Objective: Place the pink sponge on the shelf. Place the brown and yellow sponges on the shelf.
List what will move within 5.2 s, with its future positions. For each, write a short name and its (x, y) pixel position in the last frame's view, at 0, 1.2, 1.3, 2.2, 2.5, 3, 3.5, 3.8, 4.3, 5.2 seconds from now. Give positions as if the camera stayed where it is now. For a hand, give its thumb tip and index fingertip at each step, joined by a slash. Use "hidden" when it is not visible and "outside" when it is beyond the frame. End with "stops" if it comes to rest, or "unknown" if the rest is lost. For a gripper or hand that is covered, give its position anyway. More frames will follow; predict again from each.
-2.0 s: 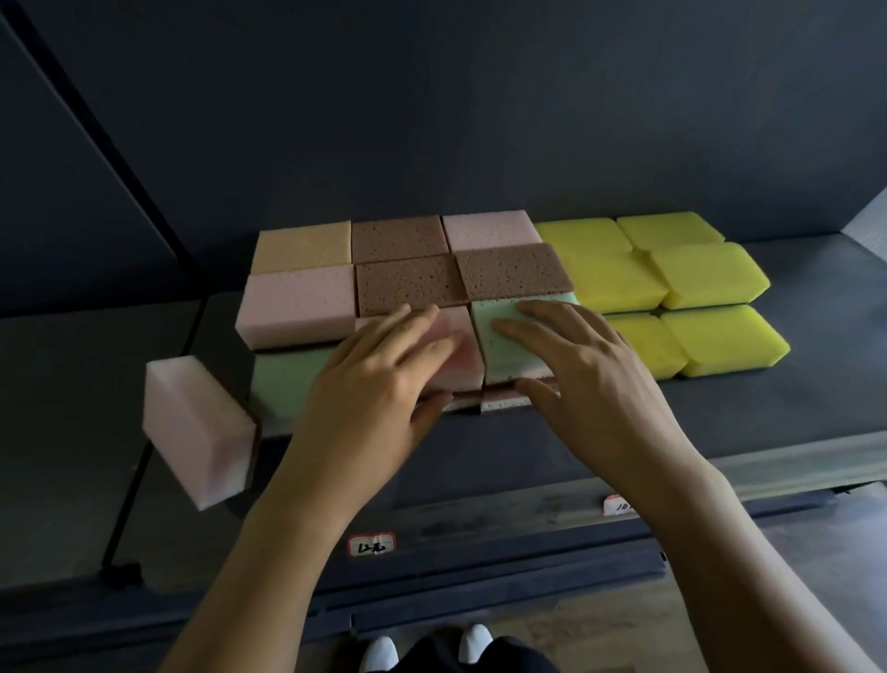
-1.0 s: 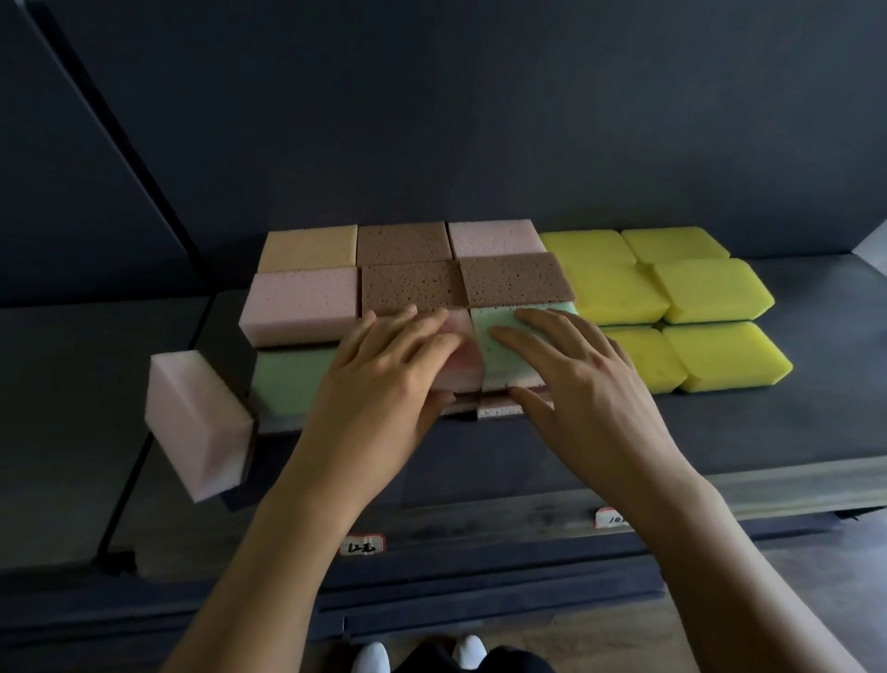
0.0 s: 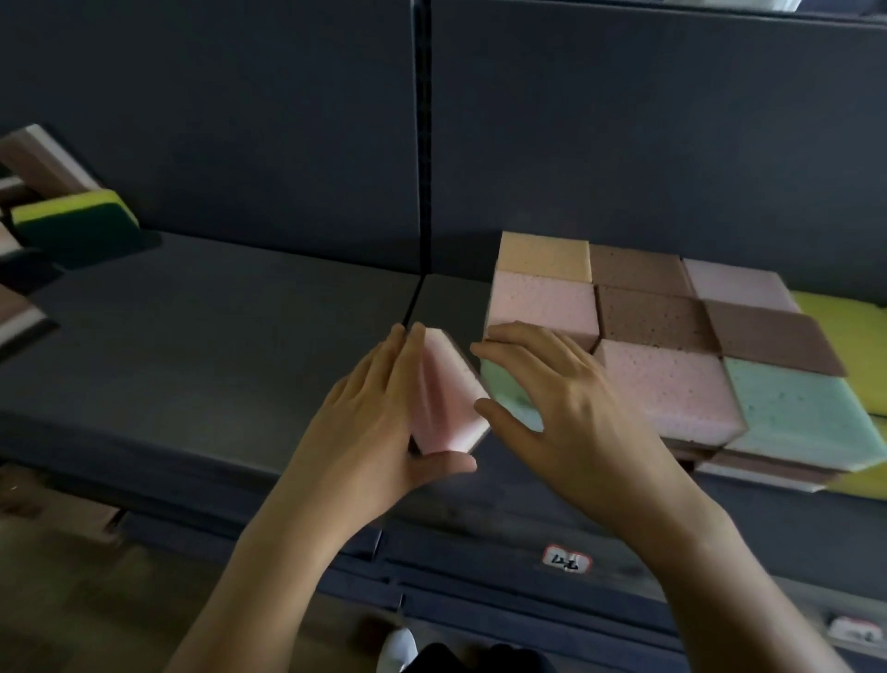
pink sponge: (443, 391) (494, 379) (508, 377) (558, 376) (559, 372) (552, 373) (547, 363) stops
left hand: (487, 462)/(414, 318) (489, 437)/(487, 338) (498, 433)/(497, 338) (543, 422)/(553, 355) (550, 411)/(553, 354) (540, 418)/(552, 354) (427, 452)/(405, 393) (179, 505)/(156, 445) outside outside
right hand: (483, 404)/(480, 346) (499, 430)/(504, 330) (513, 434)/(526, 325) (632, 441)/(627, 362) (629, 437)/(628, 359) (627, 438)/(625, 360) (479, 442)/(469, 372) (214, 478)/(201, 400) outside outside

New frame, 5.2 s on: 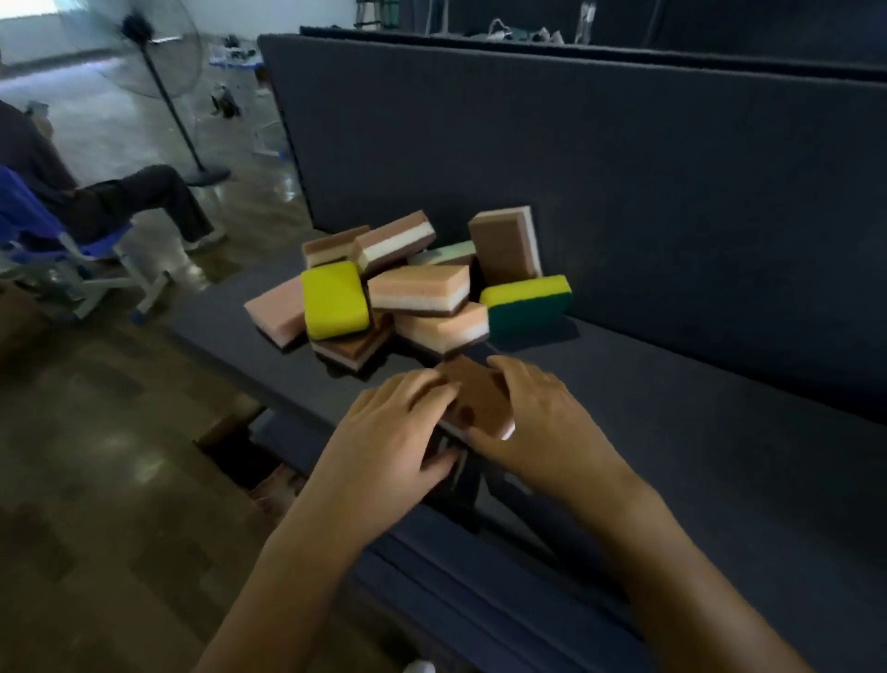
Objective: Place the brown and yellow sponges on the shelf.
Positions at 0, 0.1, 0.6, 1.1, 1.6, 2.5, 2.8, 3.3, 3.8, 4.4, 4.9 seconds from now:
brown sponge: (475, 397) (481, 406) (502, 406) (428, 384) (436, 405) outside outside outside outside outside outside
orange sponge: (419, 287) (419, 287) (419, 287) (423, 302) (506, 335) outside hidden hidden hidden hidden hidden
left hand: (452, 456)/(453, 386) (467, 449)/(476, 364) (495, 446)/(505, 376) (413, 416)/(410, 348) (409, 446)/(425, 370) outside outside outside outside unknown
right hand: (462, 427)/(485, 368) (462, 437)/(478, 366) (484, 417)/(491, 345) (410, 317)/(426, 259) (485, 361)/(499, 296) unknown

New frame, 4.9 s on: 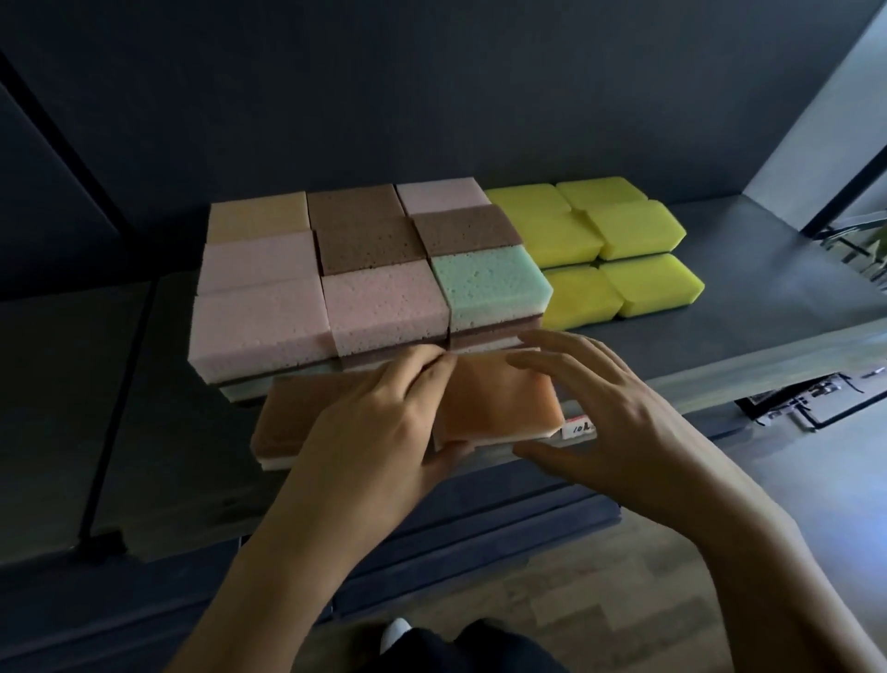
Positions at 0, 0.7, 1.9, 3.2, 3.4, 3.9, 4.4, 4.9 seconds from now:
brown sponge: (308, 413) (308, 413) (308, 413) (354, 422) (354, 421) (363, 415) (418, 392) (413, 388)
orange sponge: (496, 395) (515, 373) (507, 372) (497, 370) stops
left hand: (474, 441)/(454, 357) (487, 436)/(455, 347) (480, 418)/(477, 377) (374, 482)/(358, 388) (368, 478)/(357, 405) (390, 467)/(366, 398) (438, 442)/(423, 375) (426, 423)/(427, 379)
right hand: (516, 449)/(509, 357) (544, 410)/(539, 353) (551, 406)/(534, 362) (442, 395)/(425, 360) (445, 401)/(428, 366) (490, 414)/(467, 355) stops

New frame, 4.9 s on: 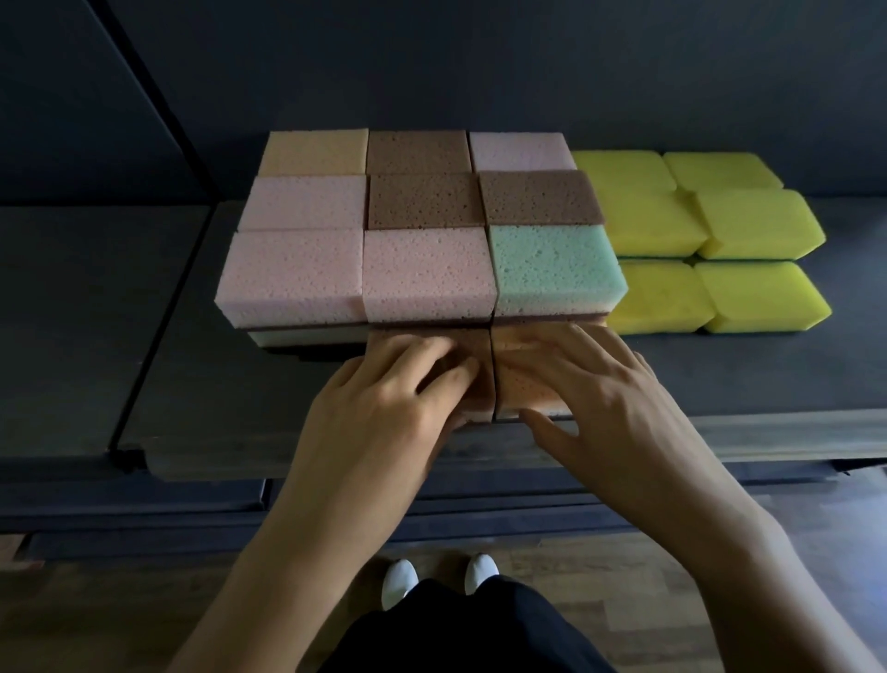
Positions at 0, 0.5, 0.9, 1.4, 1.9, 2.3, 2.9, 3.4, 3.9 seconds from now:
left hand: (447, 413)/(458, 367) (451, 419)/(460, 384) (443, 411)/(460, 377) (438, 434)/(428, 374) outside outside outside outside outside
right hand: (525, 419)/(505, 354) (533, 415)/(505, 360) (526, 399)/(503, 358) (491, 414)/(472, 363) outside outside outside outside outside

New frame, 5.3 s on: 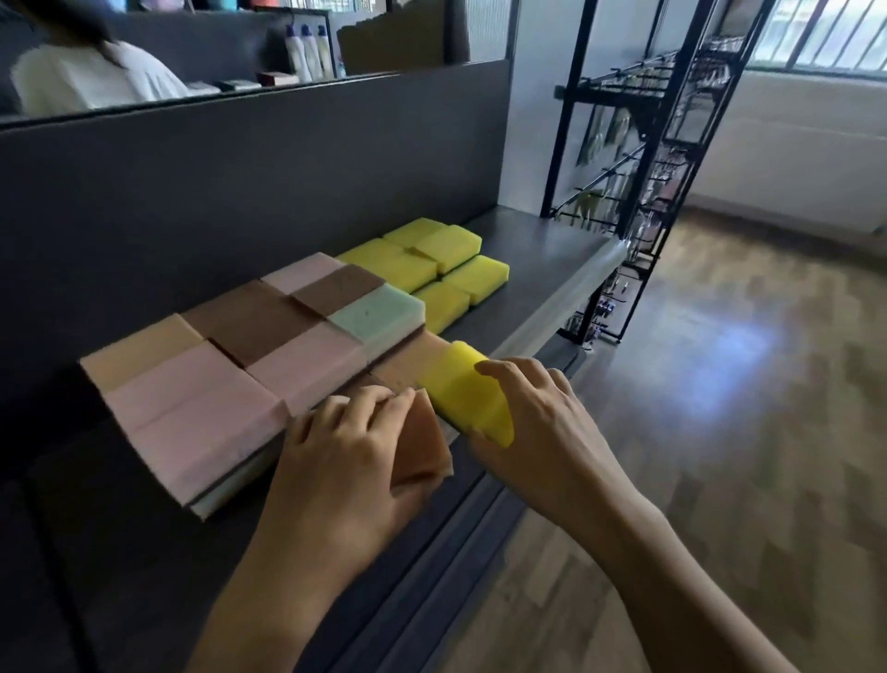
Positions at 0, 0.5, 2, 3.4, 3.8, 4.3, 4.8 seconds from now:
orange sponge: (419, 441) (434, 360) (277, 501) (273, 493) (269, 493) stops
yellow sponge with green scouring side: (470, 393) (474, 306) stops
left hand: (444, 473)/(411, 397) (451, 383)/(425, 329) (321, 520)/(256, 460) (310, 504)/(299, 453) (307, 497)/(308, 462) (320, 483)/(313, 467) (322, 471)/(321, 456)
right hand: (463, 433)/(474, 355) (469, 327)/(486, 279) (361, 481)/(308, 445) (372, 455)/(322, 442) (374, 453)/(320, 438) (372, 461)/(325, 439) (358, 447)/(320, 419)

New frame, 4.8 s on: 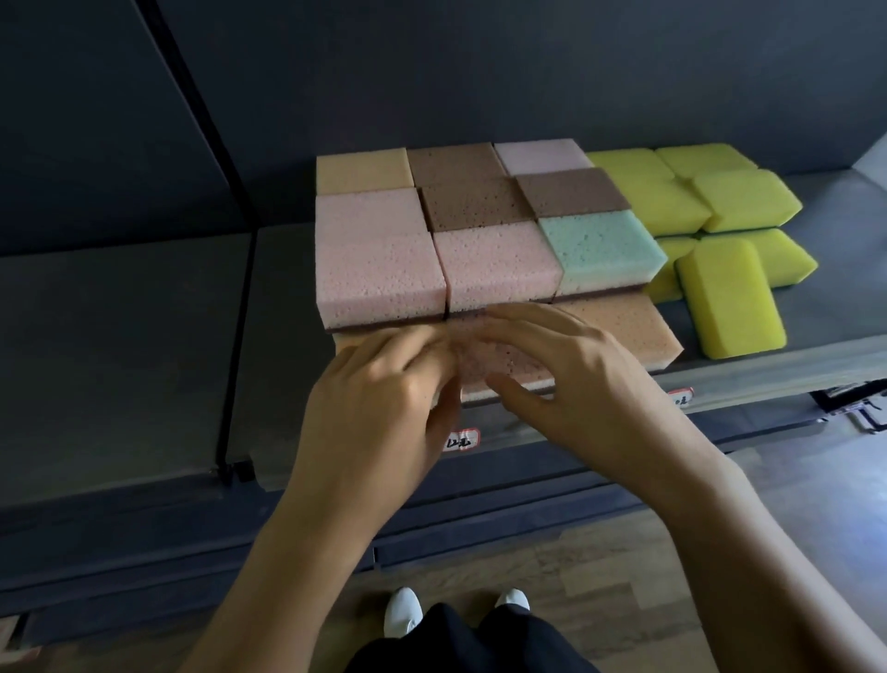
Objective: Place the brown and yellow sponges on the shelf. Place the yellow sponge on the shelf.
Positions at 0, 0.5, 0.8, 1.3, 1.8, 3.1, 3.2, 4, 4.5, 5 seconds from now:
yellow sponge with green scouring side: (732, 297) (732, 297) (734, 286) (717, 269) (689, 255) (672, 251) (683, 249) hidden hidden hidden
left hand: (450, 381)/(456, 365) (622, 342)/(624, 327) (707, 317)/(701, 306) (736, 279)/(717, 274) (661, 278)/(646, 244) (646, 290)/(644, 254) (664, 287)/(647, 249) (136, 660)/(66, 613) outside outside
right hand: (496, 379)/(475, 328) (676, 321)/(683, 287) (706, 305)/(751, 251) (712, 304)/(737, 236) (699, 286)/(681, 225) (673, 290)/(654, 233) (684, 280)/(663, 223) (154, 589)/(68, 526) outside outside

